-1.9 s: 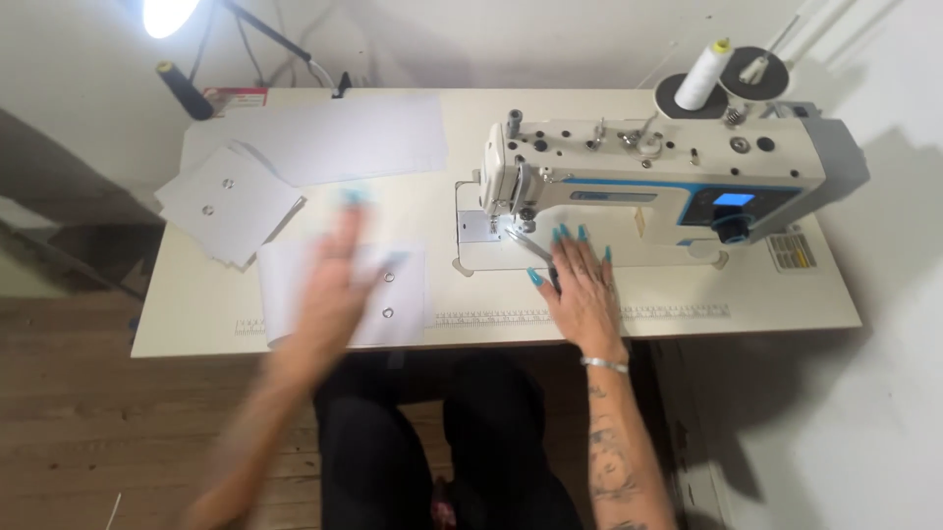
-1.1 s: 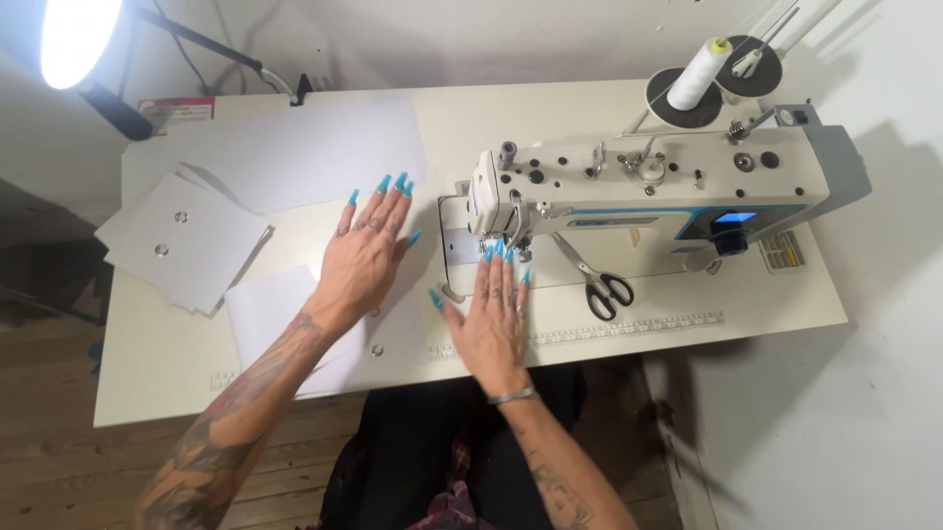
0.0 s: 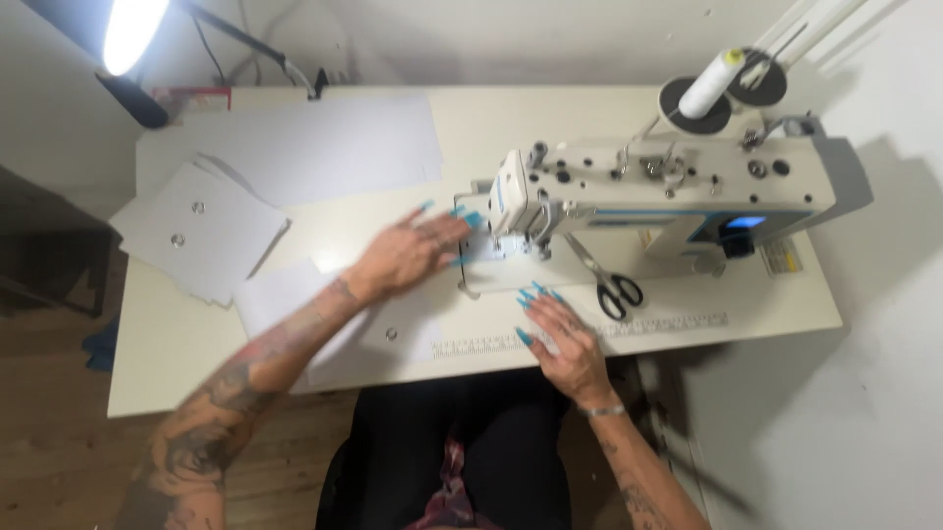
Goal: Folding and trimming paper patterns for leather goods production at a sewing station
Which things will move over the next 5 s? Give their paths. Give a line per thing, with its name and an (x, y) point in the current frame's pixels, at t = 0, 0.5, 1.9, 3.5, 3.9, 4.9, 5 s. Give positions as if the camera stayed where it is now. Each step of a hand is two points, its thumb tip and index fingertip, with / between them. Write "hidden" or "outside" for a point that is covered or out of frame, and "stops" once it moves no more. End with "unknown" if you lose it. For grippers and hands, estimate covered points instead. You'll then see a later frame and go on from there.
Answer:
long white pattern strip with two-eyelet end panel: (336, 319) (336, 319) (304, 333) (418, 358) (418, 358) (465, 370) (466, 362)
left hand: (461, 262)/(468, 226) (300, 276)/(278, 217) (341, 323)/(327, 268) unknown
right hand: (523, 336)/(522, 310) (516, 366)/(508, 337) (467, 365)/(451, 344) unknown

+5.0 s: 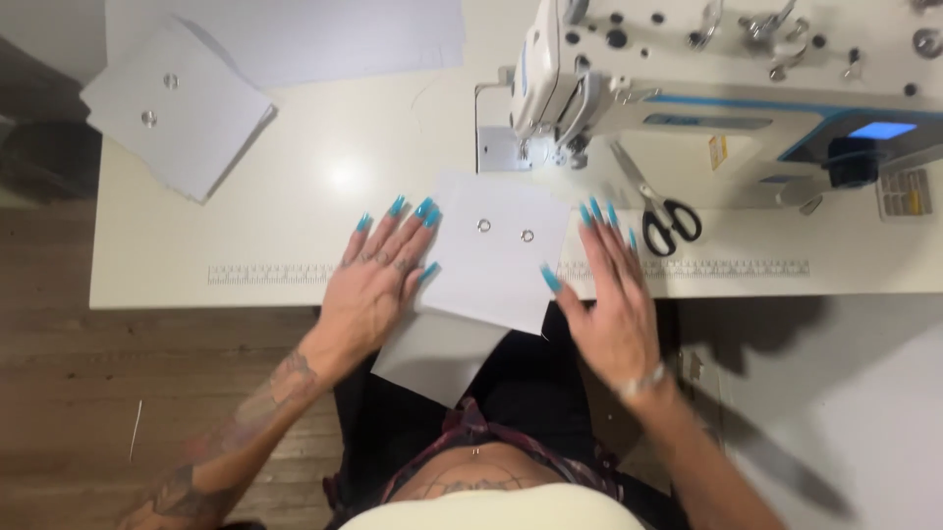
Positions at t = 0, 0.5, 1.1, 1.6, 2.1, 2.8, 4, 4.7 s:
long white pattern strip with two-eyelet end panel: (463, 287) (486, 284) (491, 325) (437, 238) (415, 244) (401, 228) (393, 229) (387, 233)
left hand: (432, 274)/(438, 226) (448, 289)/(457, 244) (440, 323)/(444, 282) (432, 208)/(413, 189) (316, 204)/(301, 197) (404, 235)/(394, 187) (386, 249)/(373, 200) (393, 228)/(401, 178)
right hand: (537, 291)/(557, 236) (555, 295)/(543, 305) (531, 364)/(539, 353) (555, 274)/(558, 255) (555, 267)/(557, 274) (548, 287)/(578, 244) (487, 308)/(505, 249) (542, 263)/(580, 213)

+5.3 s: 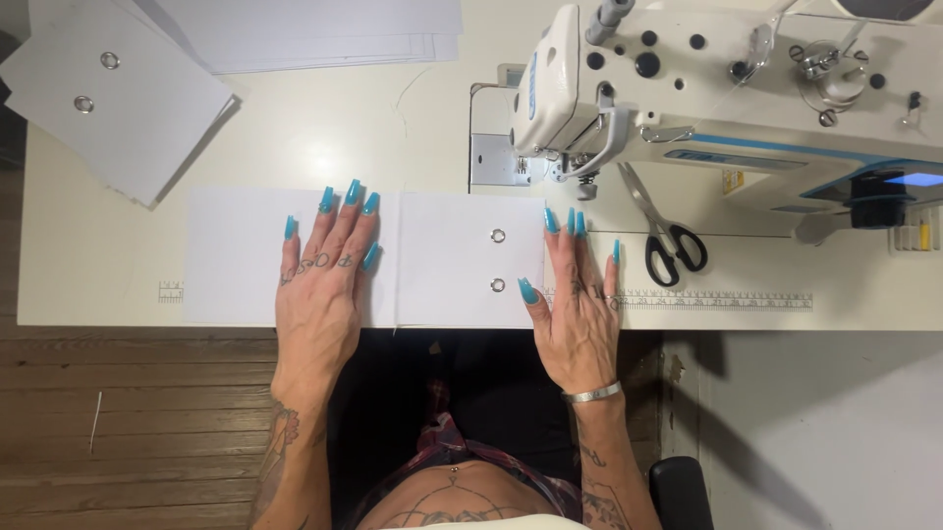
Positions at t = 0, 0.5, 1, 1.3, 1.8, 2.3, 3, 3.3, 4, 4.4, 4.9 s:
long white pattern strip with two-eyelet end panel: (364, 258) (365, 261) (366, 277) (369, 284) (367, 286) (370, 284) stops
left hand: (365, 261)/(374, 212) (381, 272)/(384, 215) (477, 336)/(490, 286) (470, 340)/(481, 290) (468, 344)/(474, 294) (463, 338)/(479, 290) (471, 338)/(485, 282) (475, 338)/(487, 282) unknown
right hand: (521, 291)/(563, 226) (548, 314)/(575, 264) (534, 333)/(516, 342) (531, 330)/(512, 337) (534, 329)/(510, 341) (538, 330)/(514, 344) (546, 324)/(521, 344) (576, 328)/(534, 343) (545, 331)/(528, 340) (544, 331)/(528, 340) (555, 330)/(529, 345)

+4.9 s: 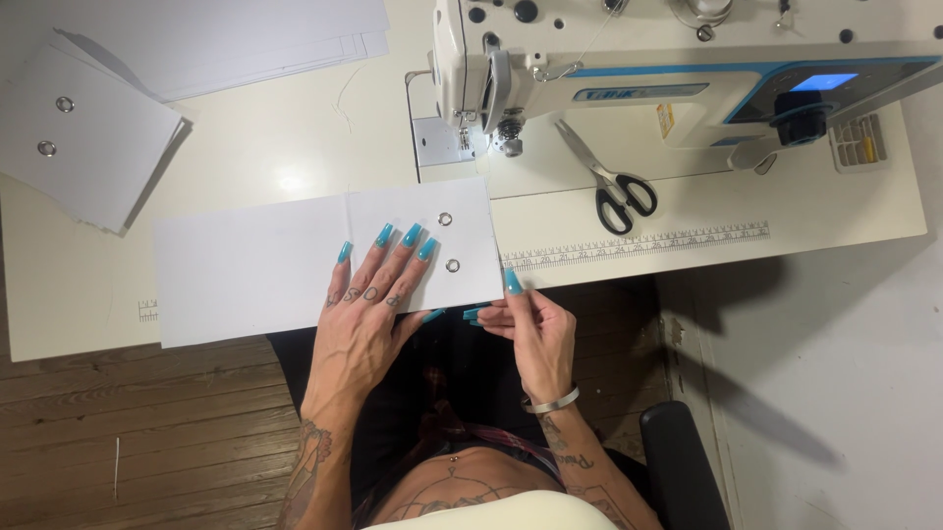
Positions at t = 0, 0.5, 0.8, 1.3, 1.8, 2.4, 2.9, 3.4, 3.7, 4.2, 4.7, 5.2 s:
long white pattern strip with two-eyelet end panel: (327, 261) (326, 260) (325, 262) (324, 264) (309, 242) (305, 227) (301, 224) (298, 227) (301, 226) stops
right hand: (509, 285)/(490, 306) (502, 289)/(490, 305) (504, 288)/(489, 305) (503, 290)/(490, 306) (488, 268)/(477, 285) (483, 253)/(472, 271) stops

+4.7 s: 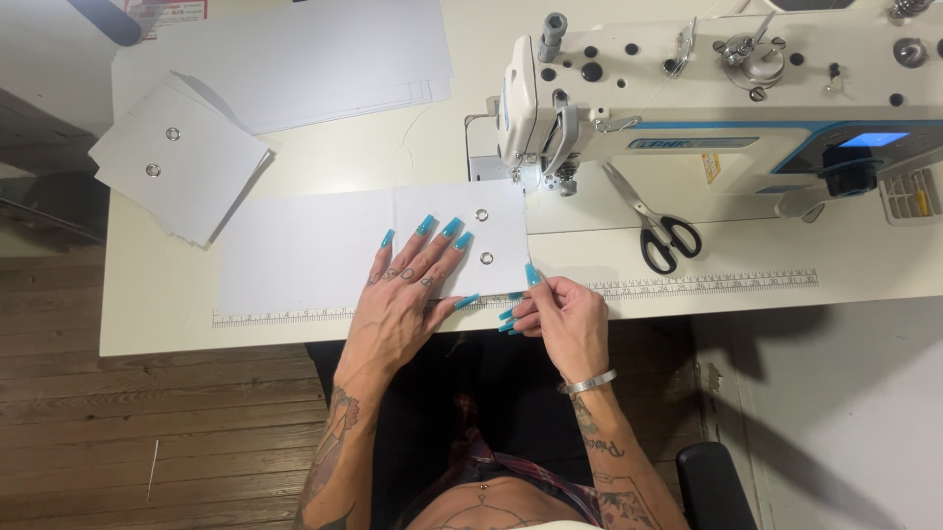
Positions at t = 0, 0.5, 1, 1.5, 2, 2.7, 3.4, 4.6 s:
right hand: (532, 283)/(520, 300) (532, 284)/(520, 300) (531, 283)/(519, 300) (531, 285)/(519, 299) (531, 285)/(520, 301) (540, 284)/(530, 298) (506, 321)/(521, 270) (506, 319)/(519, 272)

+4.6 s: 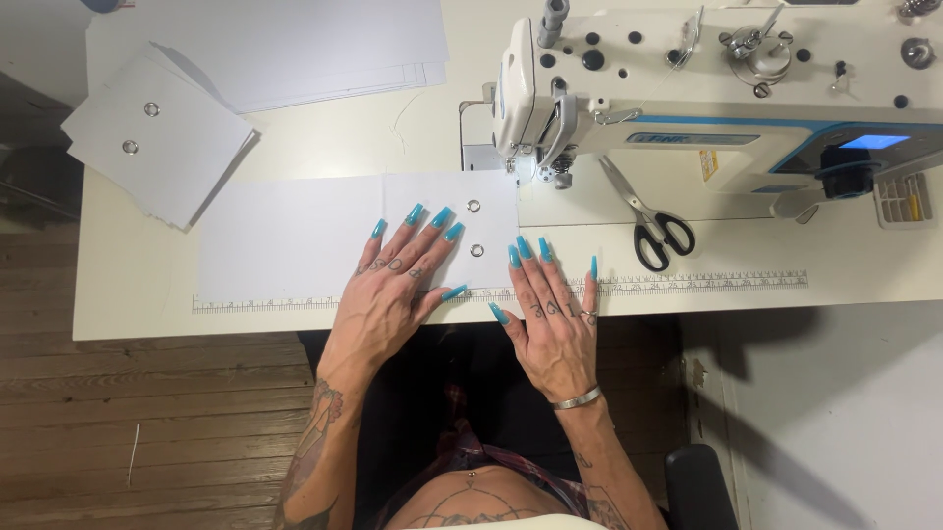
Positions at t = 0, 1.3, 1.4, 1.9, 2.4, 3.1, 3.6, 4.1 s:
right hand: (499, 313)/(513, 264) (503, 308)/(513, 263) (507, 309)/(517, 264) (524, 317)/(528, 275) (519, 319)/(515, 280) (521, 317)/(516, 280) (507, 314)/(533, 262) (549, 252)/(540, 206)

